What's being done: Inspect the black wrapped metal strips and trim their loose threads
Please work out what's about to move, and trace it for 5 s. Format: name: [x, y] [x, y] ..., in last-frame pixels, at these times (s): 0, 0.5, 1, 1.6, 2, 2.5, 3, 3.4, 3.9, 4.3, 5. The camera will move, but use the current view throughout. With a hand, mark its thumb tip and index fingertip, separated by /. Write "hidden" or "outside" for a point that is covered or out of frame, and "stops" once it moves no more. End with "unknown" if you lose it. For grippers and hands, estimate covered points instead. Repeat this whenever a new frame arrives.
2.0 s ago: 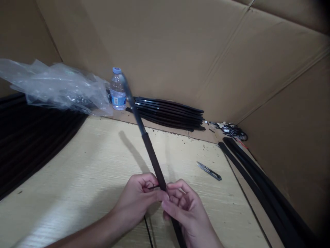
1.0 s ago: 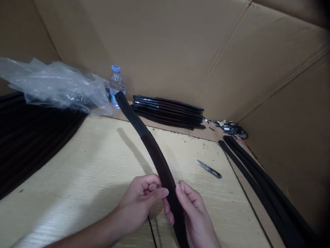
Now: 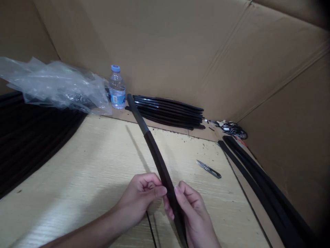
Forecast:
curved black metal strip with cord wrapping: [163, 172] [164, 176] [165, 172] [162, 165] [162, 169] [165, 172] [165, 173] [167, 172] [167, 173] [163, 168] [165, 172]
left hand: [169, 185]/[167, 197] [169, 188]/[159, 197] [170, 189]/[164, 201] [169, 191]/[160, 190] [170, 192]/[162, 198] [168, 188]/[160, 196] [169, 190]/[157, 197] [169, 187]/[164, 199] [171, 190]/[163, 197] [167, 183]/[160, 190] [170, 191]/[160, 194]
right hand: [175, 187]/[176, 205] [164, 196]/[165, 184] [175, 185]/[172, 202] [165, 196]/[169, 181] [161, 198]/[166, 193] [176, 186]/[173, 200] [159, 205]/[164, 194] [174, 184]/[170, 200] [173, 183]/[170, 199] [171, 189]/[170, 193] [159, 198]/[166, 196]

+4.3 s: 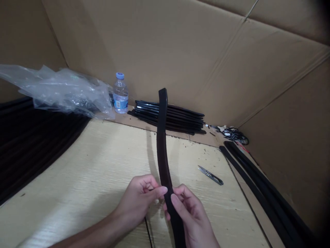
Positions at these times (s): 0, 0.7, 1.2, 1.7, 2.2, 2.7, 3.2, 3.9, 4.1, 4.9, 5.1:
curved black metal strip with cord wrapping: [164, 174] [167, 177] [177, 172] [169, 177] [167, 179] [162, 172] [167, 173] [167, 173] [162, 167] [167, 175] [167, 176]
thin dark cord: [148, 231] [151, 239] [161, 231] [154, 226] [153, 227] [155, 227] [155, 226] [153, 229] [154, 229] [156, 234] [157, 234]
left hand: [169, 189]/[162, 196] [172, 197]/[161, 200] [179, 185]/[169, 192] [173, 191]/[164, 198] [170, 194]/[158, 200] [171, 190]/[161, 195] [169, 189]/[162, 199] [170, 192]/[160, 198] [171, 192]/[162, 194] [173, 193]/[166, 202] [172, 191]/[168, 201]
right hand: [172, 195]/[172, 199] [161, 204]/[167, 202] [184, 188]/[180, 194] [181, 187]/[174, 198] [162, 215]/[163, 188] [175, 196]/[167, 181] [173, 196]/[173, 199] [170, 199]/[174, 200] [171, 197]/[174, 200] [177, 187]/[174, 203] [175, 187]/[171, 202]

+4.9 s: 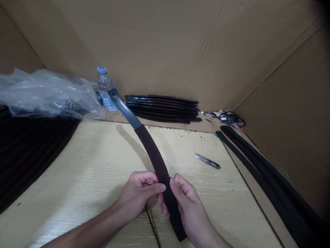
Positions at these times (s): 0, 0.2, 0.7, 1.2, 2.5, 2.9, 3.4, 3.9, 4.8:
curved black metal strip with cord wrapping: [160, 168] [161, 169] [161, 169] [160, 170] [158, 170] [156, 164] [155, 166] [154, 167] [153, 171]
bare curved black metal strip: [248, 168] [248, 168] [248, 168] [248, 168] [248, 168] [248, 168] [248, 168] [248, 168] [263, 186]
thin dark cord: [152, 226] [153, 225] [154, 227] [155, 232] [151, 225] [151, 227] [156, 225] [156, 210] [177, 232]
left hand: [167, 185]/[161, 194] [166, 183]/[163, 192] [165, 182]/[160, 193] [164, 177]/[161, 189] [163, 183]/[152, 190] [163, 180]/[155, 185] [164, 179]/[167, 179] [164, 178]/[169, 168] [157, 179]/[158, 177]
right hand: [172, 178]/[170, 193] [170, 178]/[166, 193] [170, 177]/[166, 193] [168, 178]/[164, 196] [158, 197]/[161, 184] [160, 195]/[162, 182] [167, 201]/[160, 178] [168, 206]/[163, 178] [234, 171]/[239, 165]

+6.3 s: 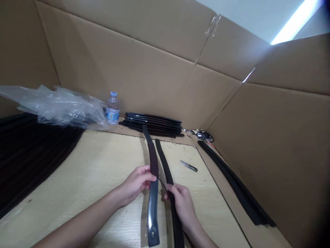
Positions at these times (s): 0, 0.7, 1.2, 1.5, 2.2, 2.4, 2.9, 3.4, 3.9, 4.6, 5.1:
bare curved black metal strip: [171, 189] [179, 186] [176, 190] stops
black-handled thread snips: [189, 166] [189, 166] [190, 165] [193, 167] [169, 204] [169, 203] hidden hidden hidden hidden [173, 168]
thin dark cord: [163, 185] [167, 185] [192, 215] [192, 216] [166, 183] [165, 182] [164, 181] [164, 181] [163, 180] [166, 185] [179, 203]
left hand: [157, 179]/[158, 176] [159, 182]/[160, 180] [159, 182]/[160, 180] [158, 181]/[160, 179] [157, 180]/[158, 179] [157, 179]/[158, 179] [158, 180]/[159, 179] [159, 180]/[160, 178] [159, 180]/[161, 177] [159, 178]/[161, 176] [159, 174]/[159, 165]
right hand: [168, 183]/[166, 194] [177, 175]/[180, 180] [188, 163]/[189, 160] [189, 165]/[188, 167] [160, 187]/[164, 201] [160, 186]/[163, 198] [160, 183]/[161, 193] [162, 184]/[161, 194] [162, 183]/[165, 197] [169, 176]/[174, 191] [159, 168]/[170, 173]

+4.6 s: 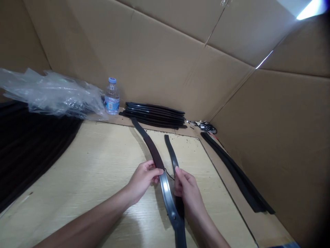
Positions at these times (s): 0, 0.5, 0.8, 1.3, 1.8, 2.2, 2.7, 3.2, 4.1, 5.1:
curved black metal strip with cord wrapping: [160, 166] [158, 159] [164, 159] [150, 174] [147, 175] [144, 172] stops
black-handled thread snips: hidden [180, 161] [185, 159] [175, 165] [180, 160] [175, 174] [174, 175] stops
thin dark cord: [170, 176] [184, 195] [195, 209] stops
left hand: [164, 171]/[165, 168] [165, 167]/[164, 158] [170, 191]/[168, 179] [165, 187]/[163, 176] [162, 185]/[159, 176] [162, 181]/[159, 175] stops
right hand: [175, 168]/[180, 183] [165, 161]/[176, 166] [171, 160]/[180, 164] [166, 174]/[173, 172] [173, 163]/[179, 170] [173, 179]/[172, 174] [172, 181]/[171, 177] [172, 183]/[173, 181] [172, 182]/[172, 180] [170, 180]/[171, 179]

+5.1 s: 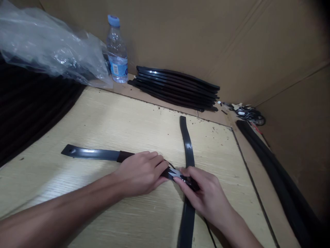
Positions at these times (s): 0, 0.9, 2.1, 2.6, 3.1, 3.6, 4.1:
left hand: [168, 179]/[165, 169] [168, 181]/[164, 170] [165, 180]/[168, 163] stops
right hand: [179, 181]/[180, 180] [180, 180]/[182, 178] [173, 181]/[174, 176] [188, 188]/[178, 181] [184, 187]/[173, 179] [188, 187]/[181, 185] [184, 184]/[180, 186]

